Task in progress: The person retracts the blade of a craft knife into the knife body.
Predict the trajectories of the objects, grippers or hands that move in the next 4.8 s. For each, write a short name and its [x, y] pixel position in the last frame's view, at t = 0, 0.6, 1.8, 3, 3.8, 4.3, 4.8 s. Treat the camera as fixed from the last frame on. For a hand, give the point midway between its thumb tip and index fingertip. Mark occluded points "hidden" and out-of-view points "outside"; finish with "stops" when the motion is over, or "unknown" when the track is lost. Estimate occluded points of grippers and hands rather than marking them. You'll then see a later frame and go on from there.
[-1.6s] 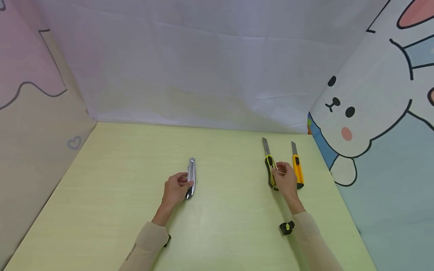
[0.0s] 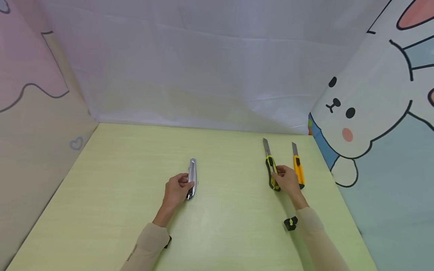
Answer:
lime green and black craft knife: [272, 172] [271, 172] [269, 171] [269, 172] [264, 171] [260, 172] [254, 173]
left hand: [190, 179] [190, 180] [189, 180] [190, 175] [199, 176] [205, 175] [211, 176]
right hand: [273, 171] [271, 170] [270, 169] [270, 167] [265, 167] [261, 167] [257, 168]

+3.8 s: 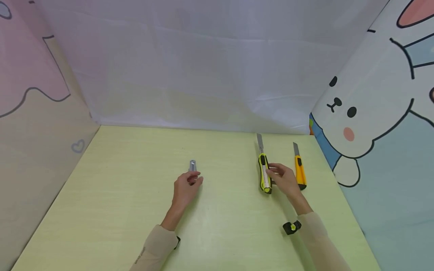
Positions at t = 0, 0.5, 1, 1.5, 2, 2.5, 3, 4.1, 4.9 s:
lime green and black craft knife: [264, 172] [261, 172] [256, 173] [250, 174] [246, 176] [242, 177] [237, 178] [235, 179] [239, 183]
left hand: [200, 177] [206, 176] [212, 177] [218, 178] [224, 178] [229, 177] [232, 178] [233, 179] [234, 183]
right hand: [266, 167] [262, 167] [258, 168] [252, 170] [248, 172] [244, 173] [239, 174] [238, 173] [240, 168]

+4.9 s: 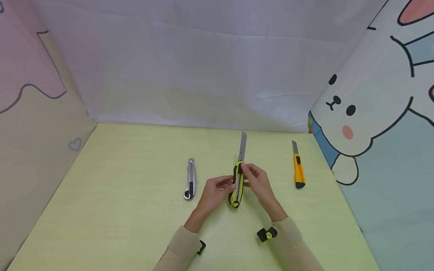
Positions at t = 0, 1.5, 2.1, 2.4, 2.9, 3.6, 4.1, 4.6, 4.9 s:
right hand: [239, 166] [235, 169] [234, 171] [234, 171] [234, 172] [232, 173] [234, 169] stops

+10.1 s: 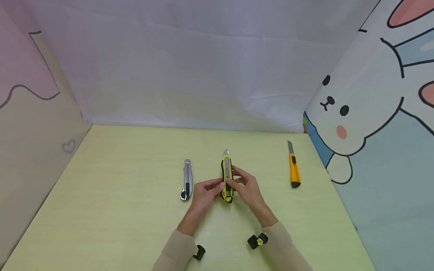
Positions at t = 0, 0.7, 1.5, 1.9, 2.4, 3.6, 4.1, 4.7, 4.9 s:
lime green and black craft knife: [227, 178] [226, 177] [223, 178] [221, 180] stops
right hand: [227, 172] [226, 174] [222, 176] [221, 178] [219, 181] [221, 184] [222, 182] [230, 177] [235, 176]

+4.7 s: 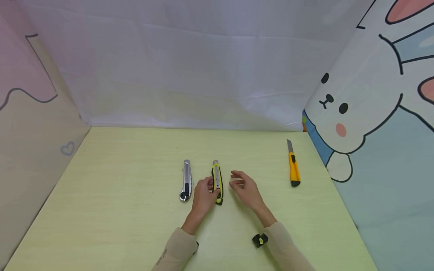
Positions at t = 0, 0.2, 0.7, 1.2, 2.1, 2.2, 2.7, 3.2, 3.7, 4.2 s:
right hand: [229, 177] [234, 176] [244, 173] [255, 168] [277, 164] [278, 164] [289, 162] [297, 166] [297, 168] [296, 169]

